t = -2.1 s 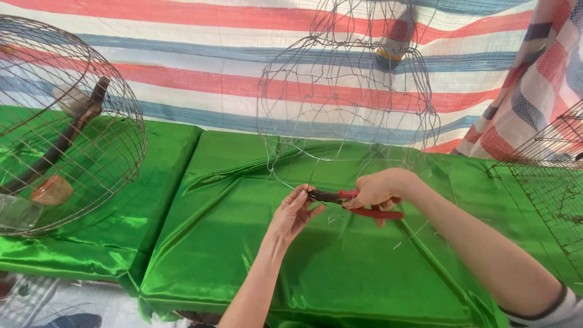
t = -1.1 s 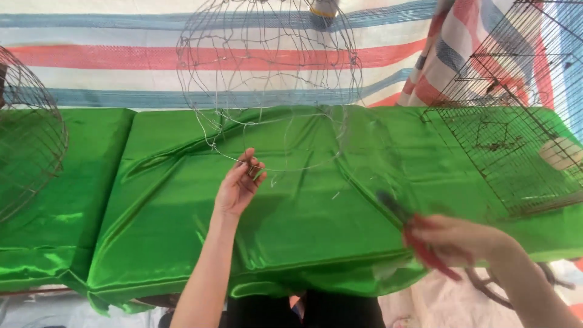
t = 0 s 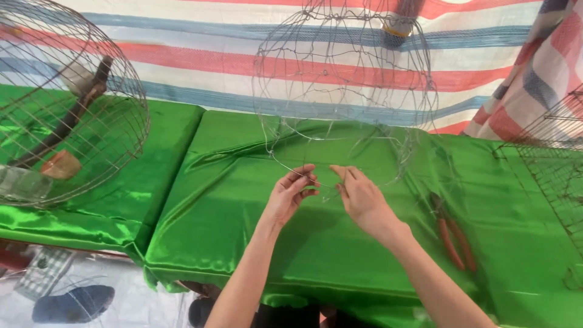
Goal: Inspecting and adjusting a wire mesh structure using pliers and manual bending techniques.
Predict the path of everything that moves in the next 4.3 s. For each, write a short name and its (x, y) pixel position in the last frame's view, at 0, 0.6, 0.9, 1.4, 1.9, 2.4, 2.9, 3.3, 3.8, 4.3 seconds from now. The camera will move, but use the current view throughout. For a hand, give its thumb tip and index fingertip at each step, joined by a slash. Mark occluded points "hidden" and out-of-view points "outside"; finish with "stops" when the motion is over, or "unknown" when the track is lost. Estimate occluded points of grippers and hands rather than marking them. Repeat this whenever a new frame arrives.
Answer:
left hand: (306, 180)/(311, 166) (300, 182)/(303, 178) (300, 183)/(301, 190) (298, 190)/(300, 196) (302, 204)/(301, 210) (304, 199)/(305, 202) (299, 203)/(299, 223) (302, 204)/(302, 223) (298, 199)/(298, 217) (297, 192)/(297, 209)
right hand: (341, 185)/(333, 167) (318, 185)/(308, 170) (315, 187)/(305, 178) (312, 182)/(305, 176) (311, 186)/(306, 182) (308, 187)/(304, 184) (335, 200)/(328, 186) (363, 189)/(367, 162) (346, 182)/(348, 177) (340, 175)/(348, 171)

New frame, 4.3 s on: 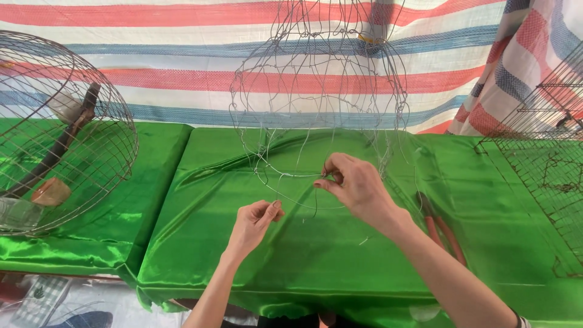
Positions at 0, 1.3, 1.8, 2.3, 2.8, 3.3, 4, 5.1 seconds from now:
silver wire mesh frame: (318, 104) (318, 87) (319, 87) (318, 90) (321, 99) (318, 102) (318, 98) (322, 99)
left hand: (280, 203)/(282, 220) (316, 136)/(328, 131) (318, 139)/(320, 137) (325, 149)/(321, 149) (318, 175)/(317, 176) (316, 172)/(314, 173) (305, 197)/(308, 193) (306, 174)/(311, 152)
right hand: (320, 184)/(327, 179) (324, 162)/(327, 143) (320, 162)/(324, 147) (316, 172)/(320, 159) (312, 183)/(310, 182) (312, 183)/(306, 190) (325, 154)/(313, 157) (319, 177)/(310, 179)

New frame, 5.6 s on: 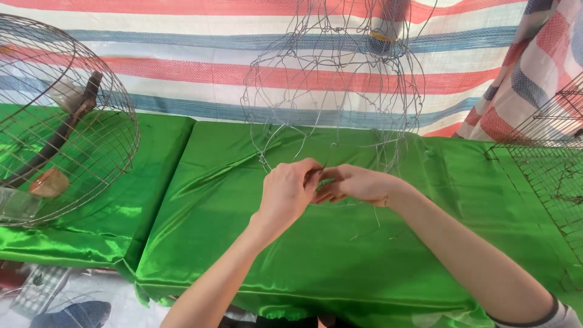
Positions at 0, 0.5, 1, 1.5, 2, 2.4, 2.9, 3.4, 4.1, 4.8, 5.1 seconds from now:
left hand: (317, 173)/(321, 173) (320, 184)/(319, 185) (320, 183)/(323, 183) (322, 180)/(325, 181) (324, 177)/(327, 179) (324, 178)/(323, 180) (324, 176)/(321, 183) (324, 175)/(322, 184) (335, 182)/(331, 194) stops
right hand: (328, 196)/(306, 185) (324, 184)/(312, 190) (325, 192)/(316, 178) (333, 192)/(315, 163) (338, 193)/(324, 157) (332, 187)/(332, 159) (342, 161)/(335, 154) (350, 145)/(332, 158) (351, 141)/(337, 154) (354, 145)/(343, 149) (351, 149)/(342, 150)

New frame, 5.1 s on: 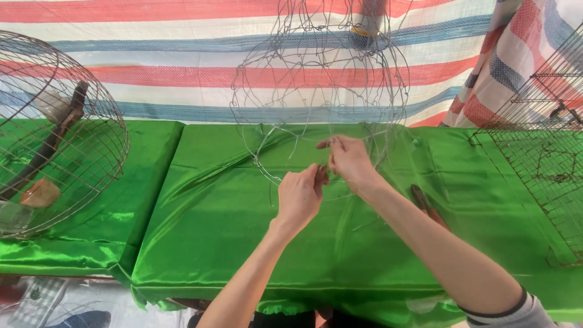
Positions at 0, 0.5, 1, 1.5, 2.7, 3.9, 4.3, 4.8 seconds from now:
left hand: (322, 171)/(322, 185) (321, 170)/(318, 183) (325, 165)/(322, 186) (328, 164)/(322, 188) (326, 166)/(320, 190) (325, 162)/(320, 189) (325, 163)/(320, 186) (307, 181)/(317, 152)
right hand: (335, 142)/(327, 143) (340, 158)/(328, 169) (347, 151)/(338, 141) (348, 155)/(340, 157) (348, 183)/(340, 191) (348, 212)/(338, 214) (352, 232)/(327, 221) (351, 197)/(338, 171)

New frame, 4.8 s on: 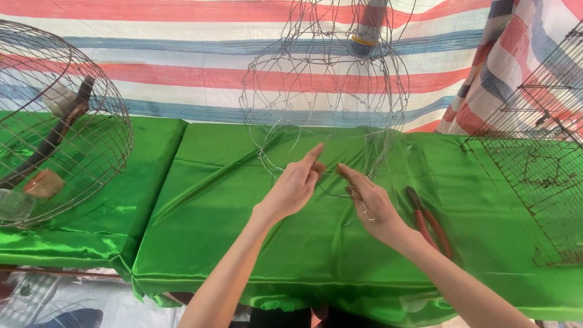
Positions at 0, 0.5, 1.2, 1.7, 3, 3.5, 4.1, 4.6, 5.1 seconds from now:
left hand: (311, 174)/(321, 147) (270, 163)/(252, 147) (268, 160)/(264, 164) (280, 171)/(282, 182) (276, 165)/(285, 175) (327, 213)/(323, 200) (335, 178)/(342, 187) (333, 178)/(338, 187) (346, 180)/(356, 189)
right hand: (351, 191)/(340, 167) (336, 173)/(325, 168) (336, 181)/(328, 171) (336, 184)/(332, 178) (377, 217)/(375, 204) (380, 180)/(383, 177) (374, 164)/(366, 176) (374, 163)/(370, 169) (369, 169)/(368, 184)

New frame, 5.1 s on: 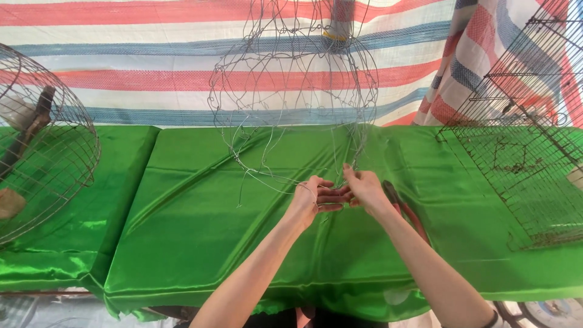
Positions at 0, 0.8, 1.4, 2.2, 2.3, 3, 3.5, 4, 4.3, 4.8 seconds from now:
left hand: (322, 178)/(333, 186) (320, 181)/(342, 187) (318, 169)/(342, 175) (329, 170)/(346, 175) (332, 189)/(333, 173) (280, 159)/(297, 161) (285, 174)/(298, 174) (287, 181)/(290, 174) (284, 179)/(290, 172) (278, 183)/(282, 171)
right hand: (345, 165)/(346, 180) (350, 161)/(336, 170) (346, 155)/(336, 164) (355, 155)/(345, 160) (358, 153)/(349, 157) (359, 171)/(350, 162) (331, 188)/(327, 187) (355, 181)/(343, 175) (344, 177)/(329, 175) (342, 220)/(333, 216)

